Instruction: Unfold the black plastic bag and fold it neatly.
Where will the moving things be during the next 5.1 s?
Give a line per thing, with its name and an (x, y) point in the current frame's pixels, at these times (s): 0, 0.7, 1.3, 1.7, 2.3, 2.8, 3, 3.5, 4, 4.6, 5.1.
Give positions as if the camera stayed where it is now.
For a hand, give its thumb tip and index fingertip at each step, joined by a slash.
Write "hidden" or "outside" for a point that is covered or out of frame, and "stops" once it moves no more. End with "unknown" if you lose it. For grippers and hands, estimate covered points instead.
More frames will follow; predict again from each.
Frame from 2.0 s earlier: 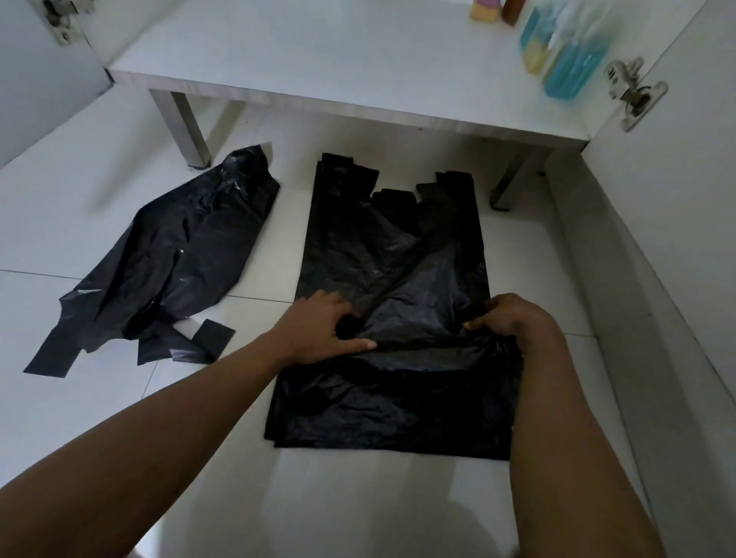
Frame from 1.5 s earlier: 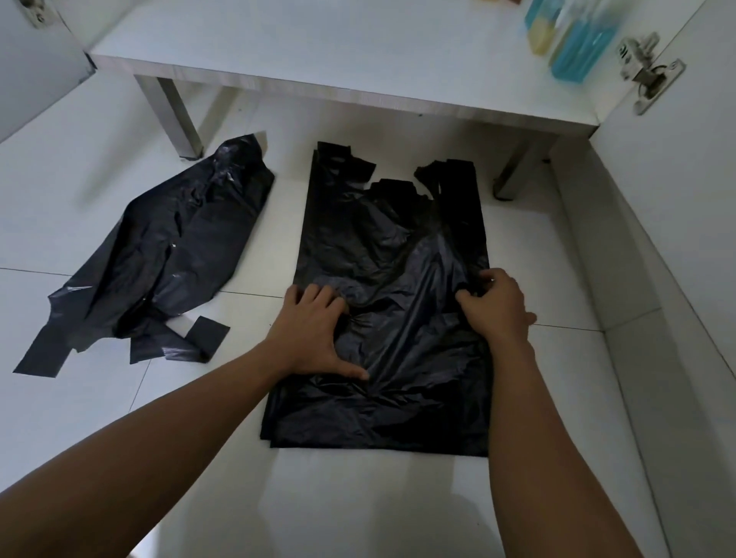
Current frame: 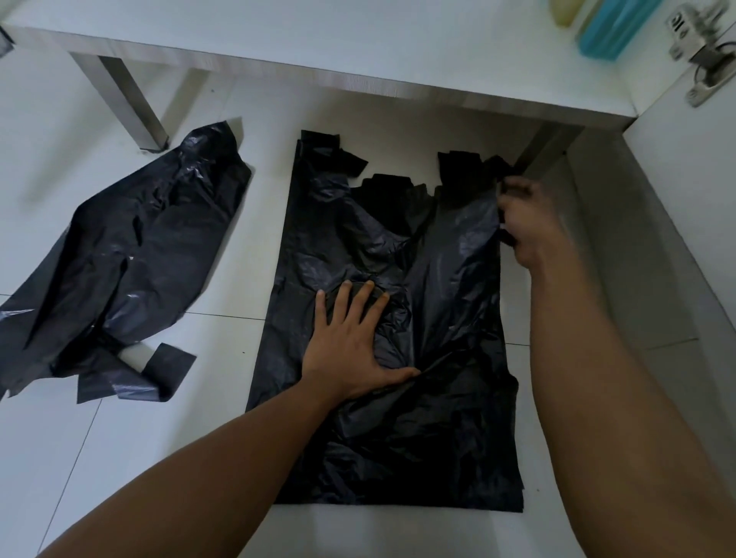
black plastic bag: (397, 334) (393, 335) (389, 337) (394, 344) (391, 338) (392, 342) (392, 339) (390, 339) (375, 333) (375, 321) (378, 316)
left hand: (418, 367)/(385, 289) (418, 366)/(381, 290) (394, 327)/(370, 283) (396, 331)/(370, 286) (397, 328)/(370, 286) (397, 328)/(370, 287) (397, 328)/(371, 287) (396, 328)/(373, 287) (332, 177)/(295, 177) (313, 144)/(310, 148) (316, 119)/(298, 107)
right hand: (494, 201)/(497, 181) (418, 287)/(431, 278) (419, 299)/(434, 278) (470, 214)/(465, 207) (471, 191)/(488, 187) (479, 169)/(462, 155) (476, 168)/(469, 146) (393, 258)/(408, 243) stops

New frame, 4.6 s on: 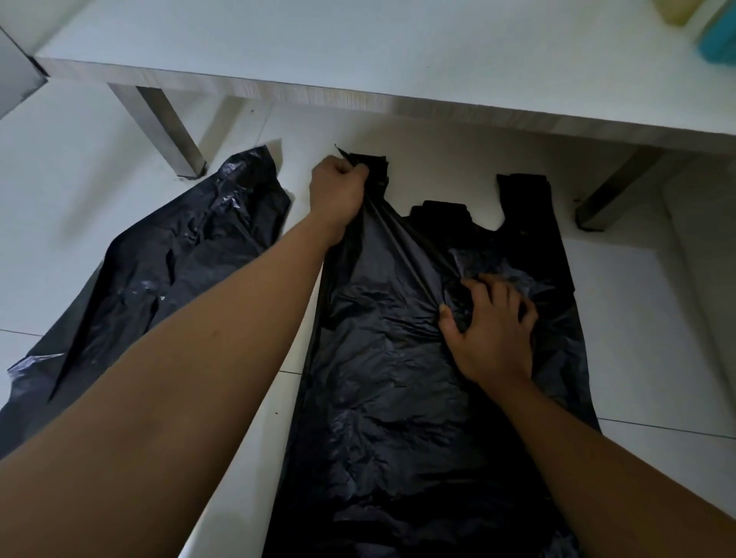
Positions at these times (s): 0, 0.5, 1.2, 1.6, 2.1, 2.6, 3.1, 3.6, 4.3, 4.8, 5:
black plastic bag: (425, 380) (429, 358) (431, 363) (435, 348) (431, 349) (458, 502) outside outside outside outside outside
left hand: (359, 172)/(356, 177) (363, 143)/(342, 131) (378, 185)/(358, 183) (377, 150)/(364, 143) (355, 147)/(325, 124) (418, 414)/(390, 347) (414, 443)/(386, 378) (409, 522)/(384, 402) (418, 551)/(384, 397) outside/(460, 461) outside/(461, 461)
right hand: (445, 306)/(465, 283) (446, 305)/(467, 282) (446, 306)/(465, 281) (447, 306)/(466, 283) (446, 306)/(466, 282) (439, 301)/(462, 282) (436, 423)/(448, 396) (427, 413)/(440, 371) (565, 431)/(576, 436) (571, 403)/(555, 403) (558, 448)/(548, 435)

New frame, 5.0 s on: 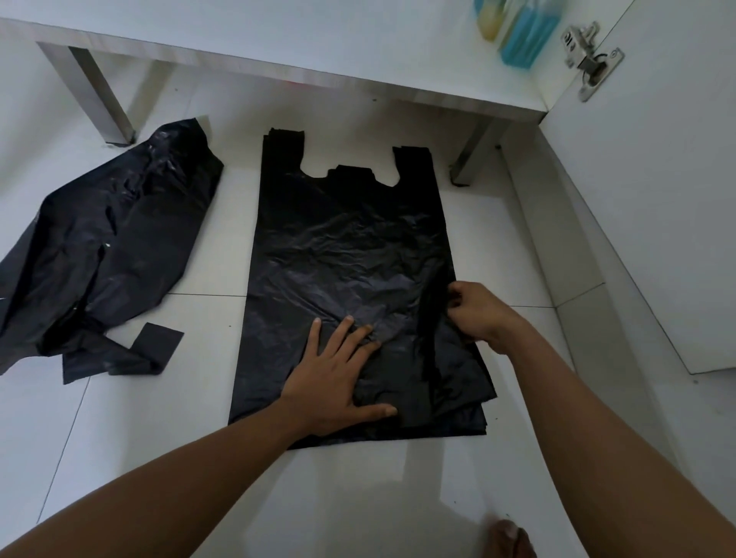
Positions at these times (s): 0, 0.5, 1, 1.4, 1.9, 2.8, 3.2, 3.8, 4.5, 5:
black plastic bag: (354, 299) (354, 293) (353, 296) (352, 291) (344, 289) (224, 307) (224, 307) (224, 307) hidden hidden
black plastic bag: (106, 247) (106, 247) (106, 247) (106, 247) (106, 247) (108, 238) (112, 248) (33, 106) (333, 232) (369, 279)
left hand: (395, 404)/(379, 337) (395, 422)/(375, 335) (400, 402)/(379, 330) (358, 349)/(338, 295) (359, 351)/(329, 285) (96, 293)/(71, 294) (19, 266)/(25, 285) outside (275, 206)/(277, 219) (277, 209)/(261, 175)
right hand: (437, 308)/(432, 303) (377, 340)/(374, 337) (472, 313)/(480, 300) (362, 322)/(367, 286) (372, 298)/(374, 281) (181, 272)/(168, 257) (181, 293)/(177, 293) (161, 118)/(157, 64) (423, 204)/(421, 214) (448, 254)/(455, 248)

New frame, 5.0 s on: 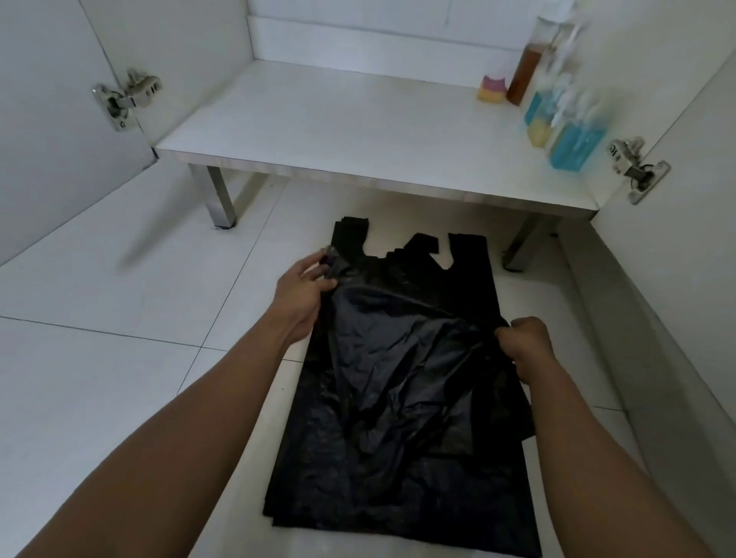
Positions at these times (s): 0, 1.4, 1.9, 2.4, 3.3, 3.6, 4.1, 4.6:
black plastic bag: (414, 357) (407, 381) (400, 379) (399, 378) (400, 376) (404, 355) (404, 339) (408, 337)
left hand: (335, 287)/(326, 258) (404, 423)/(382, 370) (395, 446)/(372, 368) (397, 477)/(376, 384) (397, 369)/(373, 334) (403, 374)/(375, 333) stops
right hand: (495, 339)/(504, 333) (454, 383)/(465, 365) (433, 399)/(451, 370) (438, 413)/(455, 382) (398, 323)/(395, 313) (397, 275)/(408, 258) (347, 297)/(331, 285) (346, 250)/(346, 242)

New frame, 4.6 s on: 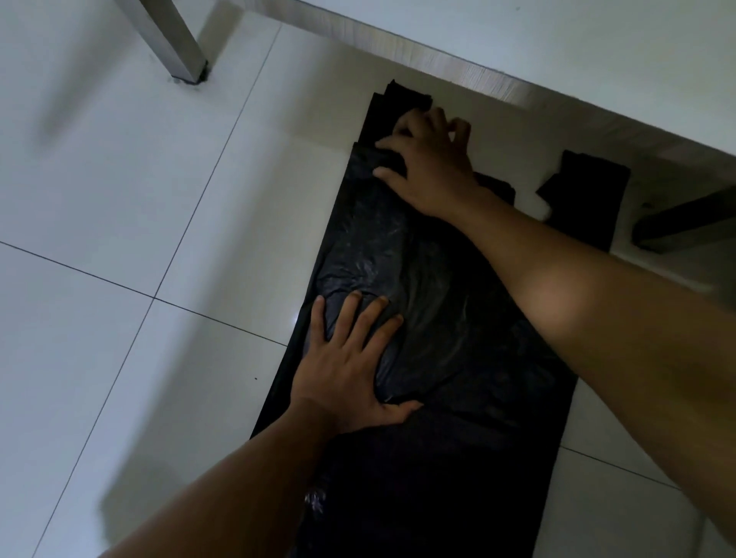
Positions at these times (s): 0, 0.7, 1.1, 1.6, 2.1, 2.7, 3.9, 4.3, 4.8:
black plastic bag: (437, 362) (440, 361) (440, 360) (429, 360) (428, 359) (426, 360) (404, 403) (407, 404) hidden
left hand: (419, 404)/(393, 317) (421, 404)/(393, 316) (420, 405)/(391, 318) (421, 406)/(392, 319) (421, 404)/(393, 319) (421, 404)/(392, 318) (334, 367)/(305, 327) (316, 376)/(308, 332) (324, 377)/(290, 353)
right hand: (378, 168)/(383, 146) (391, 107)/(392, 100) (396, 213)/(399, 203) (519, 208)/(533, 188) (586, 190)/(614, 171) (536, 205)/(570, 178) (426, 403)/(449, 364) (428, 398)/(449, 362) (547, 439)/(575, 433)

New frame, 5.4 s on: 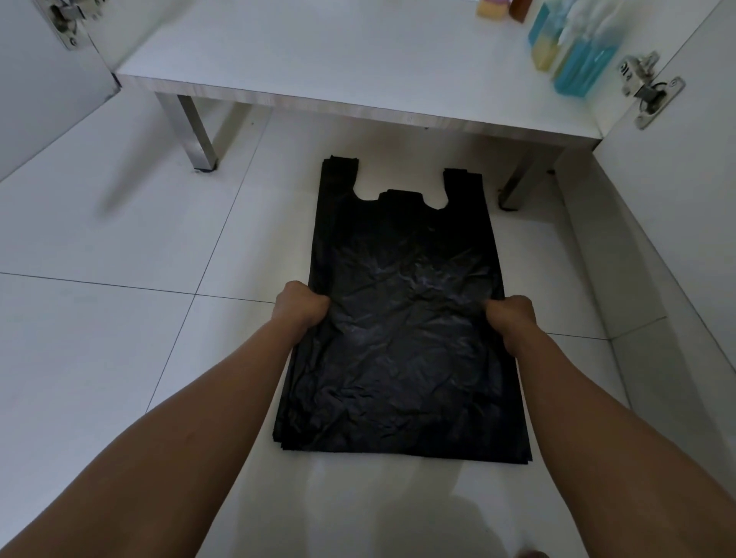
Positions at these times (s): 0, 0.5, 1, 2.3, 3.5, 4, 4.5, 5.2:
stack of black plastic bags: (405, 316) (341, 326) (326, 342) (334, 333) (327, 328) (325, 336) stops
left hand: (326, 301)/(315, 305) (262, 308)/(251, 314) (244, 327)/(224, 339) (270, 202)/(247, 170) (273, 203)/(257, 174) (275, 206)/(258, 172) (267, 187)/(240, 160) (269, 166)/(271, 192)
right hand: (477, 304)/(487, 310) (418, 312)/(421, 309) (411, 338)/(428, 333) (397, 201)/(398, 165) (398, 202)/(391, 201) (365, 268)/(374, 249) (352, 274)/(368, 261) (352, 273)/(365, 260)

